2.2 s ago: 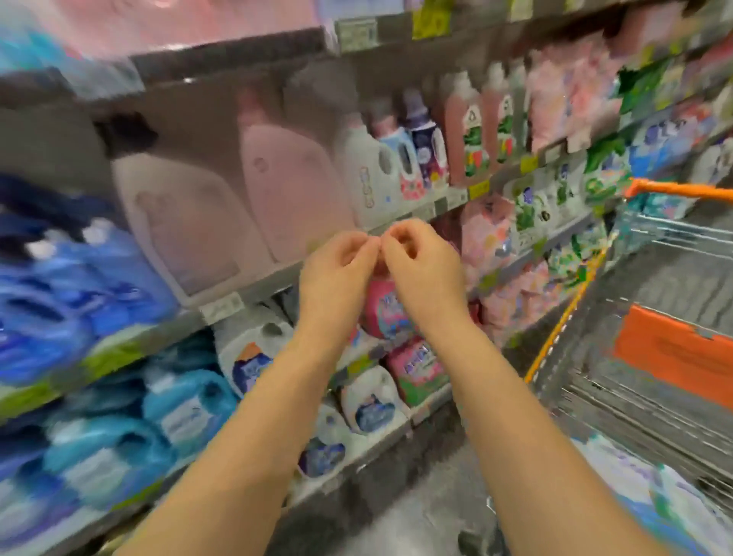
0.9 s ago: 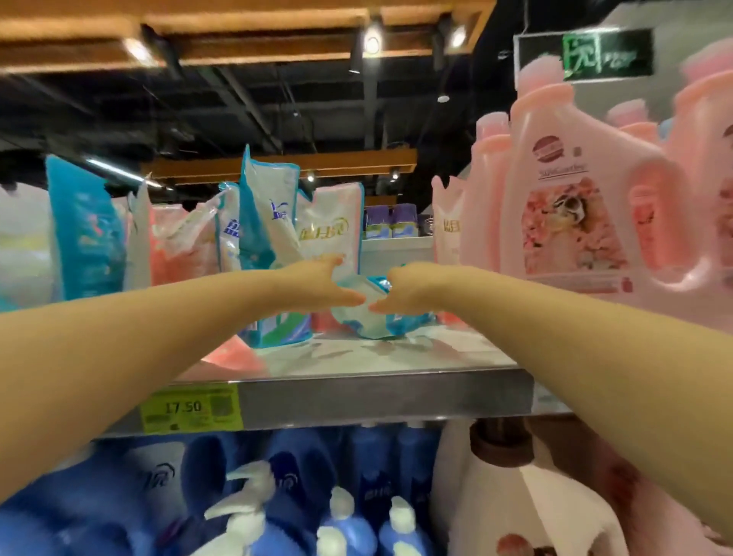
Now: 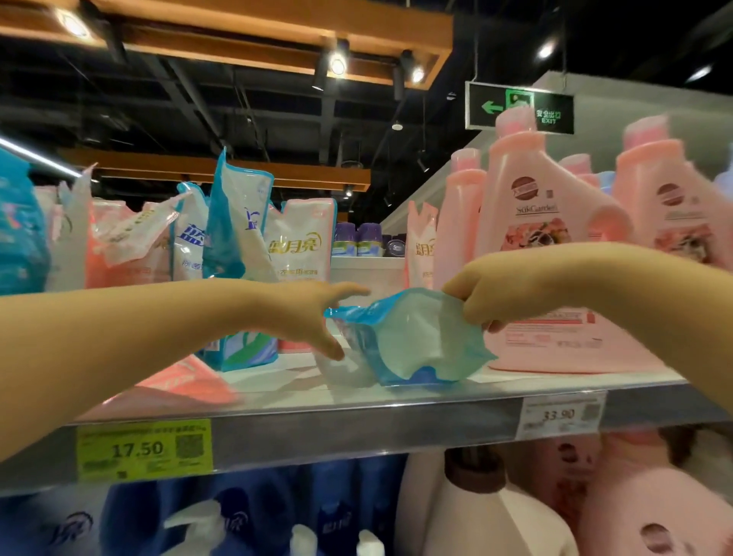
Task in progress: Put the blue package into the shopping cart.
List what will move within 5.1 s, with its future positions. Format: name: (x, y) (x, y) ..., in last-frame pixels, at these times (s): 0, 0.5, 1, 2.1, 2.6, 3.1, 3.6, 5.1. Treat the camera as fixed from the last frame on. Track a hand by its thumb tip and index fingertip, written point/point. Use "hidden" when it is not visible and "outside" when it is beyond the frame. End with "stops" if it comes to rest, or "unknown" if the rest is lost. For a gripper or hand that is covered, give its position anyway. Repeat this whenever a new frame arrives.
teal detergent refill pouch: (410, 338) (404, 332) (398, 326) (556, 31) hidden hidden hidden hidden

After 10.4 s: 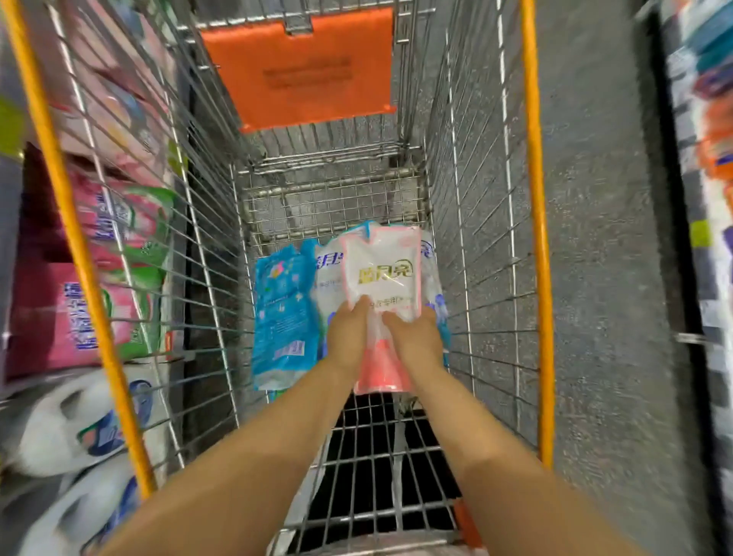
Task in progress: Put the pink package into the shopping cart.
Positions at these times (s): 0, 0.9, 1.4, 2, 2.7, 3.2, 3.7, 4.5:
pink and white refill pouch: (384, 304) (346, 223) stops
left hand: (372, 296)/(374, 299) (331, 338)/(332, 326) unknown
right hand: (381, 315)/(408, 310) (342, 360)/(348, 332) unknown

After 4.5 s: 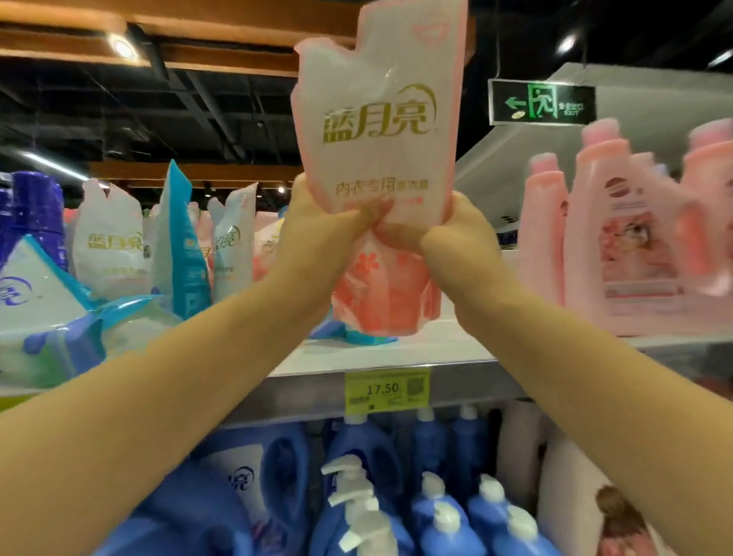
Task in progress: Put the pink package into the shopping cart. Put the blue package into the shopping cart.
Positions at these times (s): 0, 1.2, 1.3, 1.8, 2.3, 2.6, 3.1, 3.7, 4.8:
blue and white refill pouch: (377, 249) (377, 249) (377, 249) (377, 249) (377, 249) (377, 249) (377, 249) (377, 249) (364, 260)

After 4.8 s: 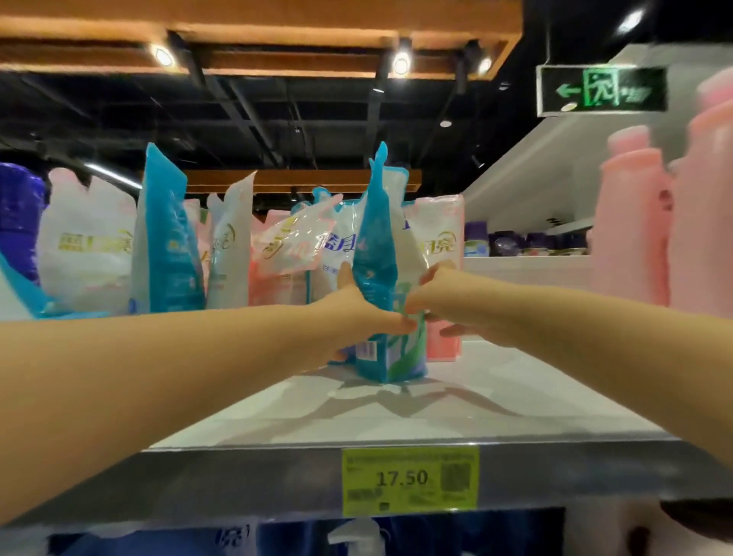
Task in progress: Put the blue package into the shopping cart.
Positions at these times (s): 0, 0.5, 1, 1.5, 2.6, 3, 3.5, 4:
blue and white refill pouch: (388, 269) (381, 267) (477, 166) hidden hidden hidden hidden hidden
left hand: (417, 325)/(361, 274) (402, 300)/(370, 263) (480, 225)/(455, 188) unknown
right hand: (402, 305)/(421, 282) (378, 323)/(404, 293) (468, 209)/(475, 198) unknown

